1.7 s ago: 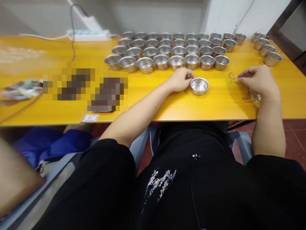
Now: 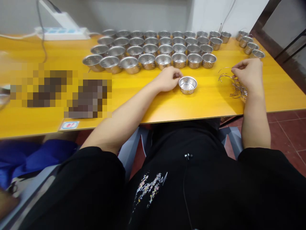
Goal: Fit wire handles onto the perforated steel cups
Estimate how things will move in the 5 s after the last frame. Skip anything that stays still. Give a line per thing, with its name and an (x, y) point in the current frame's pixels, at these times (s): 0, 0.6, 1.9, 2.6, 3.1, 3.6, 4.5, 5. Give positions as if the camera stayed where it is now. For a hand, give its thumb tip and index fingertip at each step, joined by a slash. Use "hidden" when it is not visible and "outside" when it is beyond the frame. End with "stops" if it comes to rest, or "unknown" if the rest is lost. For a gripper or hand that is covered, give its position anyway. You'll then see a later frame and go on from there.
right hand: (233, 71)/(230, 71) (233, 70)/(231, 69) (231, 71)/(229, 70) (233, 68)/(231, 67) (234, 70)/(232, 70) (233, 69)/(231, 68) (238, 67)/(235, 66) unknown

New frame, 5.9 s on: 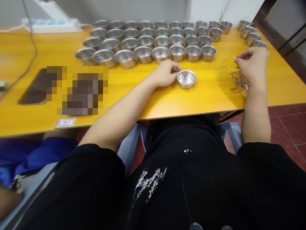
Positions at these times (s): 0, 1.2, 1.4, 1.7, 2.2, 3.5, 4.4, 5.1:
perforated steel cup: (186, 79) (186, 79) (186, 79) (186, 79) (186, 79) (186, 79) (182, 74) (182, 71)
curved wire handle: (229, 58) (229, 62) (230, 63) (231, 65) (234, 67) (191, 32) (192, 58) (191, 60)
left hand: (178, 78)/(180, 75) (178, 78)/(180, 75) (177, 78)/(180, 76) (178, 77)/(180, 76) (179, 78)/(180, 75) (183, 65)/(182, 71) (182, 88)/(186, 66) (182, 84)/(187, 61)

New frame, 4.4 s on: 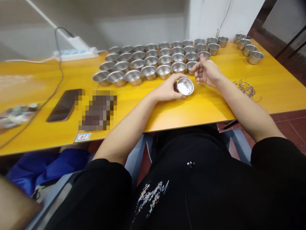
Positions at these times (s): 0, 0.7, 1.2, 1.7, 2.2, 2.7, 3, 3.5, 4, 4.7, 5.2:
curved wire handle: (193, 72) (192, 75) (191, 77) (191, 78) (190, 78) (190, 78) (190, 77) (189, 78) (190, 78) hidden hidden
right hand: (192, 44)/(195, 68) (189, 53)/(199, 76) (184, 72)/(198, 76) (184, 78)/(199, 76) (183, 72)/(198, 77) (182, 73)/(197, 78) (181, 74)/(197, 79) (180, 75)/(197, 81) (182, 78)/(196, 82) (185, 83)/(197, 81) (184, 83)/(198, 81)

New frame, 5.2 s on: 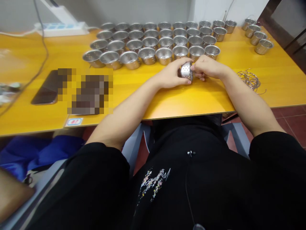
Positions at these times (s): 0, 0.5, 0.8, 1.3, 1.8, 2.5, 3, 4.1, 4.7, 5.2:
curved wire handle: hidden hidden hidden hidden hidden (192, 66) (192, 66) hidden (189, 60) (191, 62)
right hand: (185, 71)/(200, 68) (185, 71)/(200, 69) (186, 72)/(201, 72) (185, 71)/(200, 71) (183, 69)/(200, 70) (181, 67)/(193, 65) (188, 70)/(193, 65) (184, 79)/(188, 79) (182, 66)/(188, 62) (185, 70)/(193, 65)

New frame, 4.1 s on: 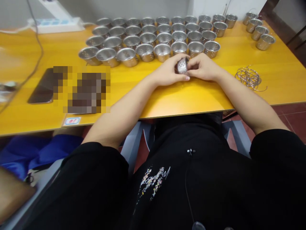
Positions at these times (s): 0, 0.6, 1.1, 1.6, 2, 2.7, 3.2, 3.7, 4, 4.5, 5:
perforated steel cup: (182, 66) (184, 64) (183, 63) (183, 65) (184, 66) (189, 72) (188, 72) (185, 69) stops
curved wire handle: hidden (188, 56) (190, 59) (189, 59) (188, 60) (187, 63) stops
right hand: (184, 77)/(187, 76) (181, 63)/(187, 59) (184, 67)/(192, 62) (184, 67)/(193, 60) (182, 67)/(191, 59) (182, 66)/(190, 63) (183, 67)/(191, 64) (181, 67)/(192, 68) (182, 70)/(193, 67) (182, 74)/(194, 67) (180, 72)/(195, 66)

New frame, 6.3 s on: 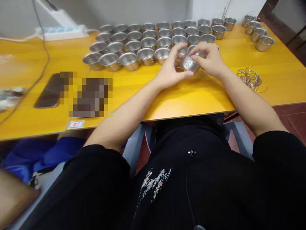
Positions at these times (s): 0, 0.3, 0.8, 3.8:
perforated steel cup: (190, 64) (189, 65) (185, 59) (177, 61)
curved wire handle: (187, 60) (188, 57) (189, 52) hidden
left hand: (194, 77)/(192, 48) (193, 77)/(189, 57) (188, 65)/(178, 57) (196, 68)/(184, 51)
right hand: (183, 61)/(192, 59) (184, 61)/(194, 59) (192, 53)/(195, 47) (173, 59)/(188, 68)

